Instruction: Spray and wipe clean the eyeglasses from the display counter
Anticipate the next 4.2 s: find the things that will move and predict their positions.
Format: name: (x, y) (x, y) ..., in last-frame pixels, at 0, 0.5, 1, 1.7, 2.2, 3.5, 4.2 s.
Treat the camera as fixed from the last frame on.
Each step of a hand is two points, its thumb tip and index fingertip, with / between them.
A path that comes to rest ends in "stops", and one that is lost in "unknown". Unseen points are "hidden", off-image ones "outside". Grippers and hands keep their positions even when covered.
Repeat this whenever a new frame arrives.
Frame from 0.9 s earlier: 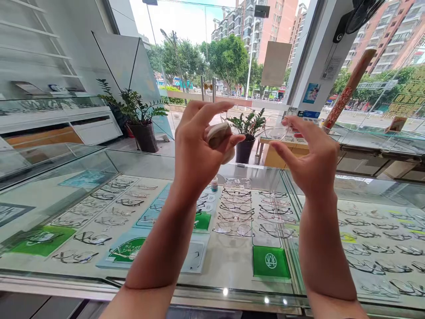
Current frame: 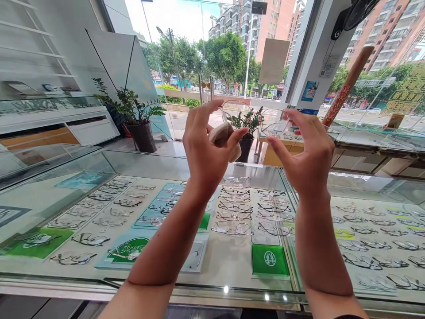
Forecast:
thin-rimmed clear eyeglasses: (255, 117) (255, 114) (255, 114) (256, 117) (255, 118) (261, 150) (267, 136)
beige cleaning cloth: (224, 139) (224, 139) (222, 138) (224, 139) (226, 140) (232, 153) (226, 151)
left hand: (246, 133)/(226, 102) (242, 129)/(222, 97) (239, 129)/(215, 93) (245, 133)/(224, 93) (247, 131)/(227, 96) (258, 156)/(252, 119) (249, 144)/(243, 121)
right hand: (271, 138)/(277, 111) (271, 137)/(281, 106) (293, 128)/(288, 105) (294, 122)/(279, 121) (296, 121)/(273, 118) (264, 147)/(266, 156) (271, 139)/(271, 140)

